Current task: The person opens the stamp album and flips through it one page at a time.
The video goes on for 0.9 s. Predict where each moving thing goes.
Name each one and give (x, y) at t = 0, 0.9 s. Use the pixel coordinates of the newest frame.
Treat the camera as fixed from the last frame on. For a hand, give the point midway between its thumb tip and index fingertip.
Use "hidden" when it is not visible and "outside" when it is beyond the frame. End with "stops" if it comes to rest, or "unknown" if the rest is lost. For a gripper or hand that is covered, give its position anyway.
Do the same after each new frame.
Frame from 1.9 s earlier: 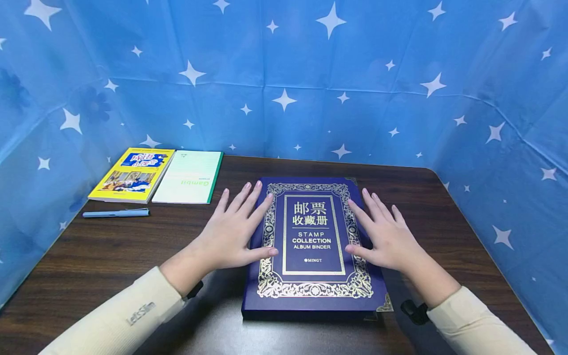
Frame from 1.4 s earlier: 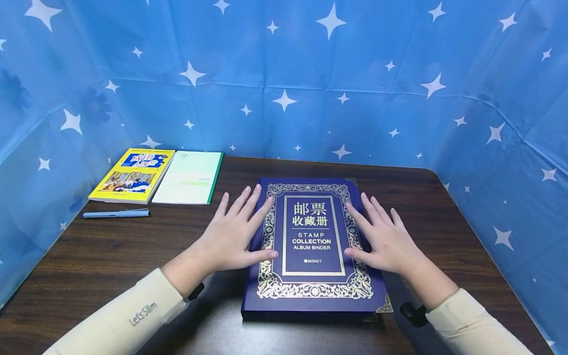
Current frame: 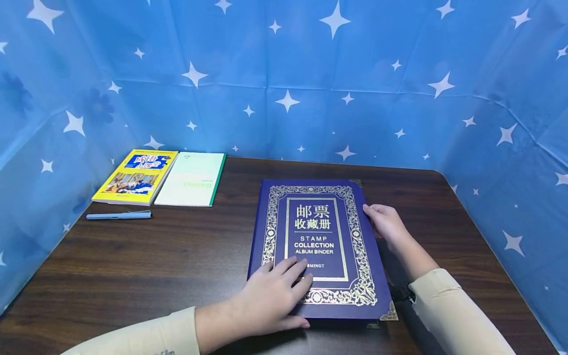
purple stamp album: (317, 246) (282, 235)
left hand: (304, 290) (309, 188)
right hand: (354, 210) (312, 157)

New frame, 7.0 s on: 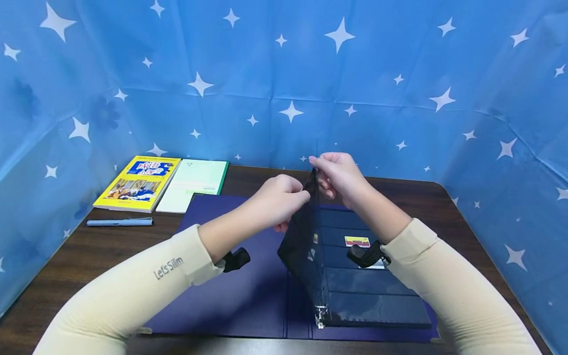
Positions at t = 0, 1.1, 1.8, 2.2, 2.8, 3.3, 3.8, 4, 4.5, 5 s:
black album page with blue and white stamps: (304, 242) (269, 246) (262, 254) (259, 257) stops
black album page with red-yellow and gray stamps: (368, 271) (368, 271) (368, 271) (368, 271) (363, 266) (367, 263) (371, 250) (366, 241) (330, 230) (315, 236)
left hand: (293, 200) (228, 229) (214, 252) (212, 259) (214, 259) (215, 262) (217, 265) (218, 260) (272, 205) (310, 203)
right hand: (310, 168) (372, 231) (373, 237) (375, 235) (377, 232) (384, 235) (372, 200) (360, 187) (322, 173) (306, 171)

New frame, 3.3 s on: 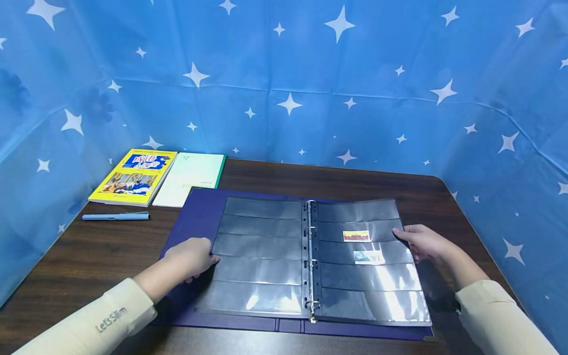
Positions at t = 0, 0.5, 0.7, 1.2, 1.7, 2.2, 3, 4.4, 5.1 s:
black album page with red-yellow and gray stamps: (365, 258) (370, 246) (365, 237) (328, 226) (312, 233) (298, 228) (287, 234) (261, 253) (258, 259)
black album page with portrait and blue stamps: hidden (366, 265) (366, 265) (366, 265) (366, 265) (366, 265) (366, 265) (363, 255) (364, 253)
left hand: (212, 257) (215, 260) (215, 255) (269, 200) (308, 198) (277, 200) (261, 207) (215, 256) (235, 275)
right hand: (383, 230) (371, 195) (359, 182) (320, 167) (304, 165) (344, 186) (368, 237) (376, 223) (383, 211)

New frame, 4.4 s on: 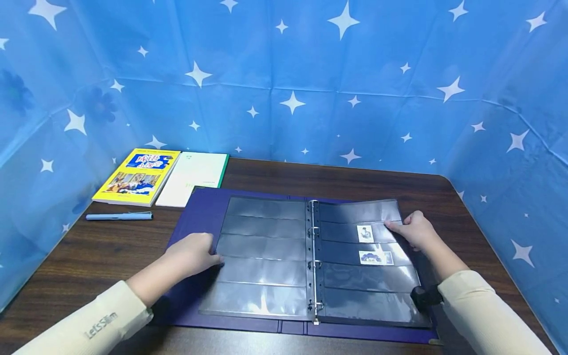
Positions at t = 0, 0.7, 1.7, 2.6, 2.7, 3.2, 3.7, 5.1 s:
black album page with portrait and blue stamps: (367, 258) (369, 257) (348, 234) (324, 239) (322, 239) (323, 238) (298, 238) (262, 255)
left hand: (218, 256) (238, 276) (287, 207) (325, 201) (324, 200) (318, 191) (284, 193) (215, 257)
right hand: (380, 223) (387, 211) (343, 165) (336, 168) (343, 180) (367, 231) (369, 231) (382, 229)

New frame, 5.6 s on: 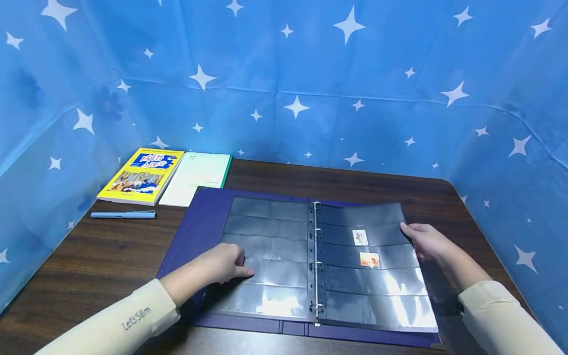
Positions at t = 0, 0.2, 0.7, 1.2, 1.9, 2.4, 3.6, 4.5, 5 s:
black album page with white and orange stamps: (370, 263) (374, 260) (376, 247) (366, 235) (329, 238) (314, 234) (262, 254) stops
left hand: (243, 265) (242, 268) (241, 267) (250, 247) (327, 202) (310, 200) (215, 253) (254, 273) (254, 274)
right hand: (387, 227) (387, 218) (382, 190) (366, 170) (324, 160) (347, 188) (377, 226) (383, 224) (387, 223)

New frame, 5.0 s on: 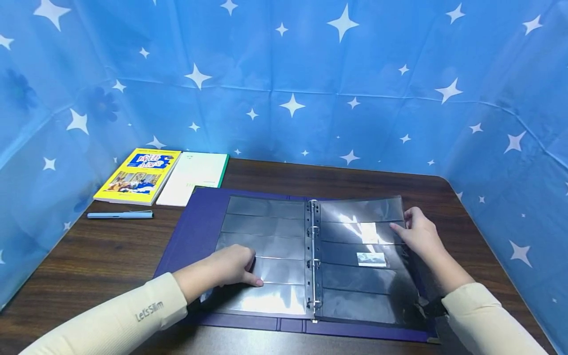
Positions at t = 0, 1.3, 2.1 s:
black album page with figure and landscape stamps: (367, 258) (350, 232) (313, 234)
left hand: (251, 271) (246, 269) (293, 190)
right hand: (383, 220) (364, 177) (314, 166)

